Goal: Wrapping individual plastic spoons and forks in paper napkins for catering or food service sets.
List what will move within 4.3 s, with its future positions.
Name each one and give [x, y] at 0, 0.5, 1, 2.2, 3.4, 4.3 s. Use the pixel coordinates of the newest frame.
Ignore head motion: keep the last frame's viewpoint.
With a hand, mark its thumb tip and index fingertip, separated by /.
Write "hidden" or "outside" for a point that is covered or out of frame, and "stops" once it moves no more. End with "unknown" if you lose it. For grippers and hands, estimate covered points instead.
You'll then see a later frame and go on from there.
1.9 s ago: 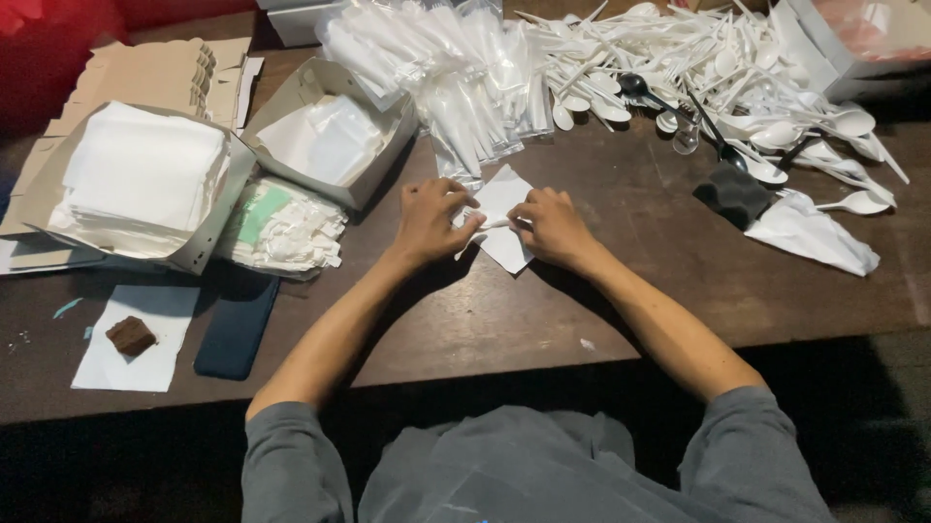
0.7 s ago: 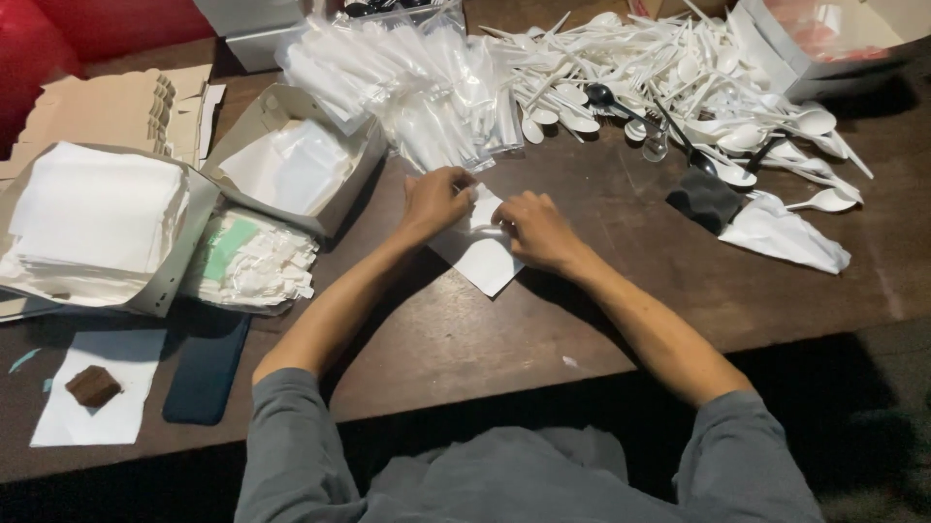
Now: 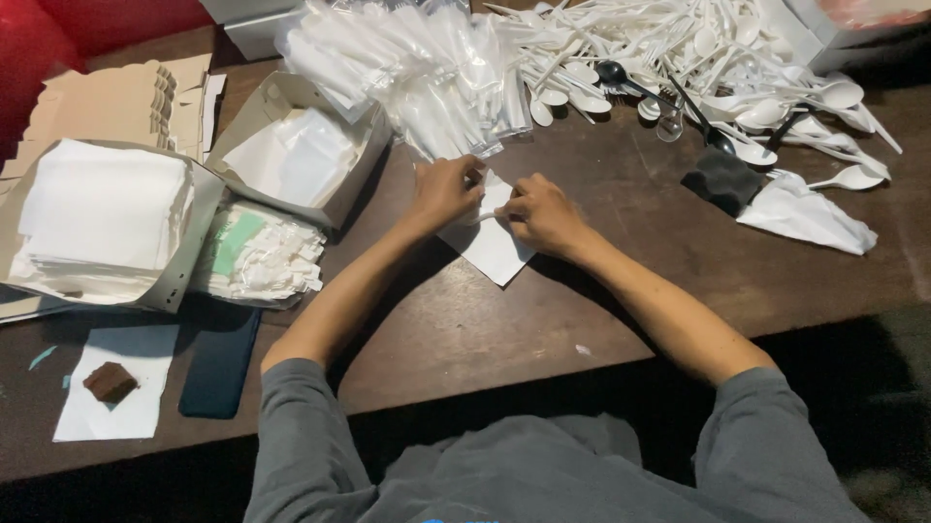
left hand: [481, 190]/[484, 167] [485, 203]/[486, 194] [483, 234]/[480, 227] [480, 216]/[480, 208] [483, 218]/[485, 202] [467, 217]/[476, 197]
right hand: [511, 219]/[508, 221] [519, 211]/[515, 198] [517, 209]/[520, 212] [508, 213]/[505, 209] [509, 208]/[514, 201] [514, 208]/[503, 197]

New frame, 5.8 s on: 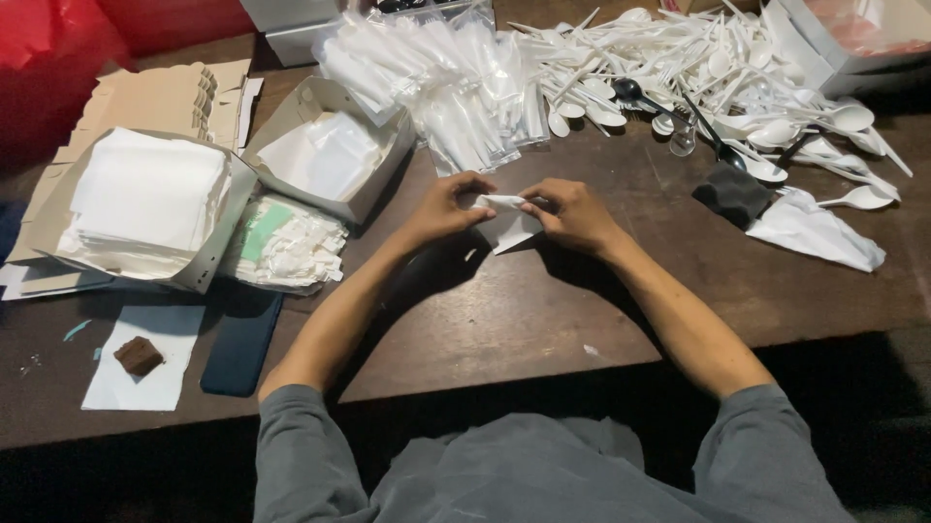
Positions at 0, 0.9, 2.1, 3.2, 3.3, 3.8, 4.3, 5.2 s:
left hand: [496, 216]/[495, 188] [477, 225]/[481, 206] [486, 208]/[485, 192] [485, 224]/[484, 207] [485, 224]/[483, 208] [445, 181]/[442, 169] [245, 213]/[252, 209] [271, 251]/[272, 238]
right hand: [521, 207]/[521, 198] [537, 209]/[525, 198] [530, 215]/[534, 217] [532, 222]/[535, 219] [530, 222]/[534, 219] [524, 213]/[519, 206] [337, 216]/[341, 219] [319, 264]/[317, 260]

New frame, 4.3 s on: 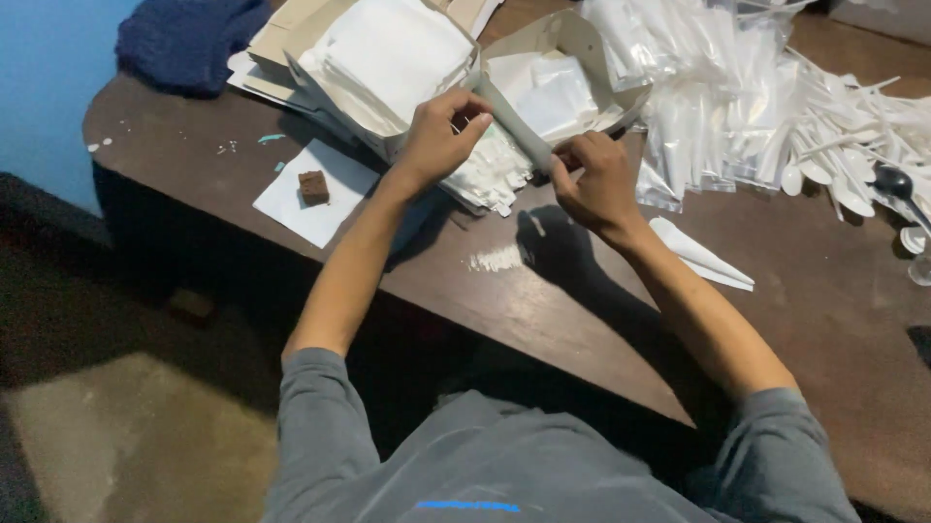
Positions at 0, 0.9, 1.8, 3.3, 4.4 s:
left hand: [486, 115]/[492, 115] [470, 159]/[476, 148] [478, 164]/[470, 153] [463, 176]/[480, 163] [482, 182]/[474, 160]
right hand: [559, 160]/[560, 165] [501, 193]/[500, 188] [485, 190]/[484, 173] [491, 193]/[491, 182] [507, 182]/[505, 173]

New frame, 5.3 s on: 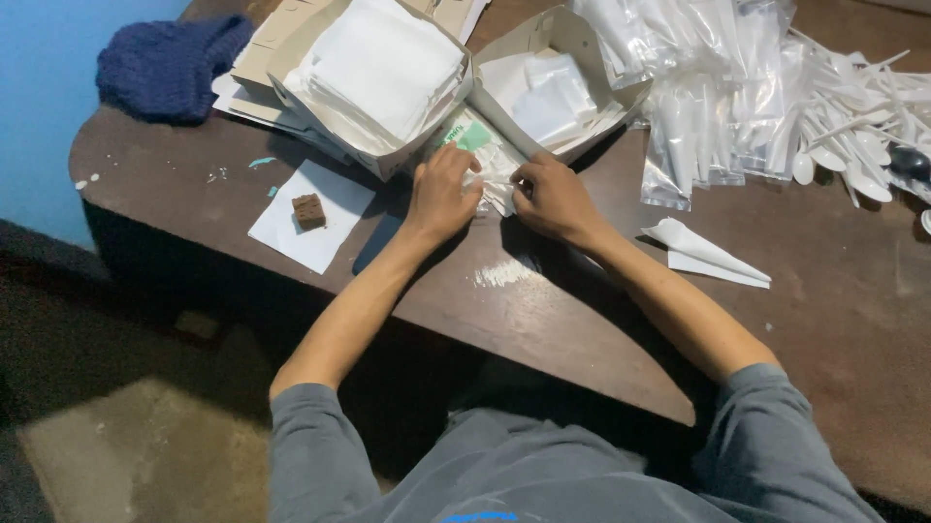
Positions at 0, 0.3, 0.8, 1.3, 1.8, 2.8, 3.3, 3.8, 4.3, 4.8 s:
white paper napkin: [704, 253] [704, 253] [704, 253] [704, 253] [704, 253] [704, 253] [704, 253] [716, 260] [713, 255] [769, 274]
paper-wrapped toothpick: hidden hidden hidden hidden [501, 180] [686, 200] [747, 220] [728, 236] [730, 240] [733, 244]
left hand: [479, 181]/[476, 173] [473, 171]/[474, 166] [472, 165]/[474, 159] [491, 192]/[481, 161] [479, 178]/[476, 168] [559, 179]/[543, 169] [714, 221]/[716, 214] [713, 226]/[701, 227] [661, 135]/[653, 141] [570, 150]/[559, 155]
right hand: [515, 186]/[514, 182] [518, 174]/[519, 168] [505, 199]/[504, 189] [506, 184]/[507, 182] [507, 174]/[511, 181] [685, 206]/[681, 200] [747, 227]/[748, 223] [726, 241]/[728, 242] [707, 210]/[711, 207] [580, 175]/[581, 148]

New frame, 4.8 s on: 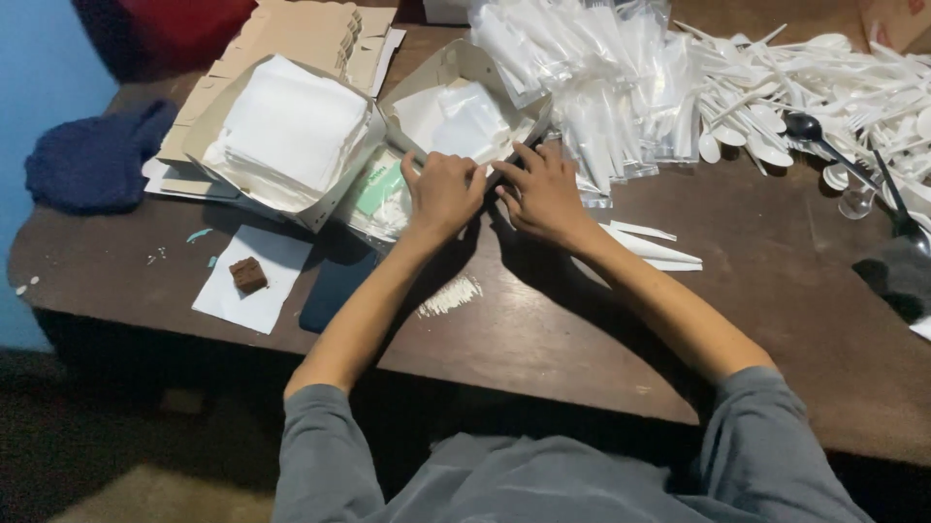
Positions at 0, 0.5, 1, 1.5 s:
cardboard tray of clear plastic sleeves: [463, 116] [483, 130] [488, 138] [486, 139]
left hand: [483, 169]/[477, 175] [501, 188]/[490, 196] [478, 182]/[493, 169] [472, 183]/[483, 175]
right hand: [499, 190]/[495, 165] [502, 176]/[514, 174] [506, 196]/[510, 176] [500, 194]/[505, 188]

